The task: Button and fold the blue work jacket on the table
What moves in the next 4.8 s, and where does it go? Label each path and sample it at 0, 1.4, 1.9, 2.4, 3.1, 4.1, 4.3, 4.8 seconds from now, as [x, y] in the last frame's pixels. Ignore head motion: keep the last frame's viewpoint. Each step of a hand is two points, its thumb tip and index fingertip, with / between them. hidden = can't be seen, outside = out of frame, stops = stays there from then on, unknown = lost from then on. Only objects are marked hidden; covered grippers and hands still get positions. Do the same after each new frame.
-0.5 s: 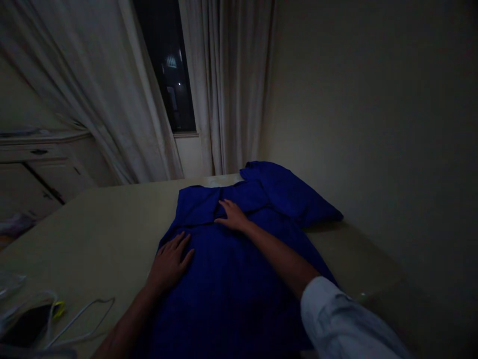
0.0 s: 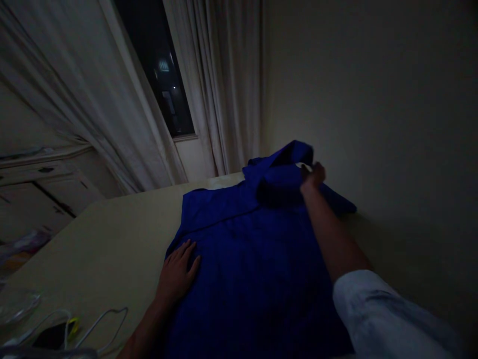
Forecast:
blue work jacket with neon stripes: [250, 264] [249, 268] [237, 274] [237, 270] [242, 272] [240, 272] [240, 267] [240, 266]
left hand: [197, 258]/[194, 245] [218, 208]/[218, 202] unknown
right hand: [320, 160]/[306, 162] [309, 201]/[308, 198] [310, 202]/[309, 199] [310, 202]/[309, 199] [229, 213]/[229, 211] [229, 203]/[229, 203] stops

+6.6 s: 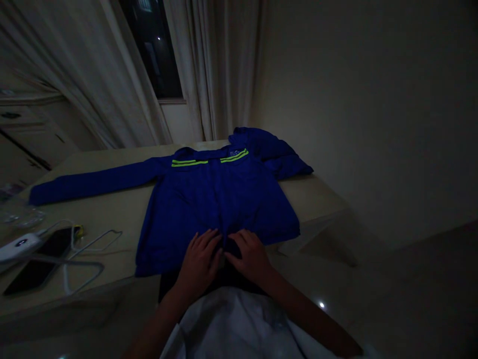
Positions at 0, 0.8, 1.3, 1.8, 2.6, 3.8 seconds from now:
blue work jacket with neon stripes: [217, 204] [215, 206] [215, 206] [213, 207] [210, 208] [212, 214]
left hand: [219, 249]/[224, 238] [225, 265]/[227, 264] [226, 250]/[230, 253] [226, 252]/[233, 262] [227, 255]/[236, 263] [229, 265]/[230, 268]
right hand: [225, 254]/[228, 238] [242, 243]/[233, 230] [227, 249]/[228, 240] [231, 239]/[232, 240] [227, 217]/[228, 219] [208, 176]/[208, 172]

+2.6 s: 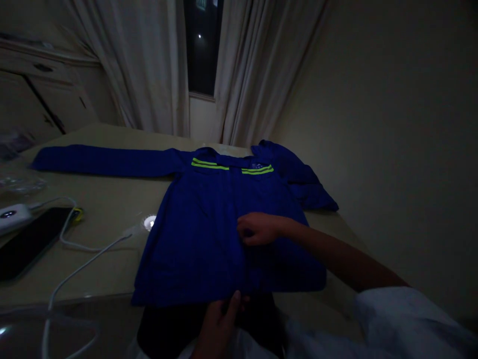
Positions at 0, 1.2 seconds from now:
left hand: [241, 292]/[244, 300] [238, 303]/[234, 302]
right hand: [246, 241]/[247, 243] [230, 186]/[230, 180]

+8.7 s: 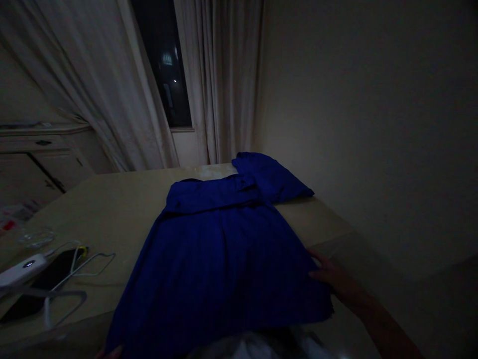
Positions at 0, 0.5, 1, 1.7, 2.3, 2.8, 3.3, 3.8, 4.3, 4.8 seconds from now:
blue work jacket with neon stripes: [220, 259] [217, 196] [217, 212] [220, 256] [280, 192] [267, 177] [267, 174] [231, 218] [218, 213] [169, 177]
folded blue work jackets: [274, 177] [274, 177] [274, 177] [274, 177] [274, 177] [269, 179] [266, 180] [244, 196] [218, 214] [167, 182]
right hand: [309, 269]/[301, 251] [277, 171]/[279, 172] [275, 215]/[276, 208] [272, 213]/[278, 211] [292, 138]/[295, 127] [249, 168]/[252, 165] [293, 189]/[295, 187] [266, 262]/[258, 247] [277, 188]/[280, 186] [212, 183]/[215, 182]

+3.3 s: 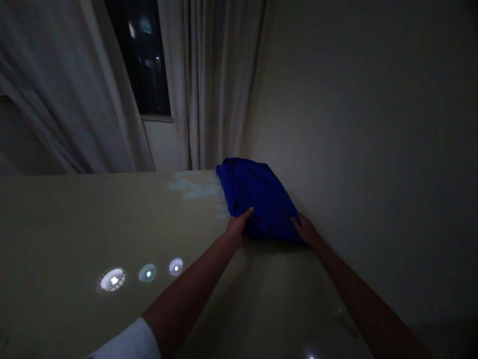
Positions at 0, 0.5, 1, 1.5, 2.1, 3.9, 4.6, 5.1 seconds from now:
blue work jacket with neon stripes: [260, 197] [204, 265] [184, 258] [113, 194] [89, 185] [203, 296] [192, 290] [196, 303]
folded blue work jackets: [261, 221] [225, 254] [170, 302] [64, 226] [35, 206] stops
left hand: [254, 208]/[249, 210] [160, 238]/[160, 236] [222, 334]/[233, 271] [71, 230]/[98, 207] [103, 239]/[96, 230] outside [189, 354]/[204, 321] [131, 210]/[136, 210]
right hand: [291, 217]/[291, 212] outside/[241, 338] [271, 217]/[274, 210] [183, 203]/[189, 199] [147, 198]/[143, 197] [305, 238]/[293, 230] [209, 214]/[206, 215] [198, 234]/[204, 215]

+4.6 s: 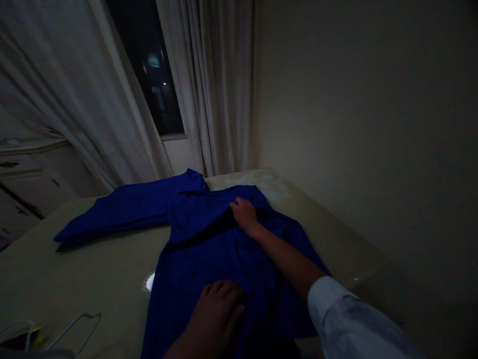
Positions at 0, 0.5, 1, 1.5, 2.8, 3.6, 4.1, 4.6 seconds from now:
blue work jacket with neon stripes: [232, 264] [236, 271] [236, 272] hidden [237, 285] [239, 269] [230, 254] [233, 258]
left hand: [239, 303]/[245, 285] [178, 209]/[179, 209] [146, 228]/[134, 228] [229, 251]/[226, 239] [230, 354]/[238, 348] [226, 235]/[223, 229] stops
right hand: [234, 208]/[231, 209] [228, 224]/[230, 209] [238, 206]/[236, 207] unknown

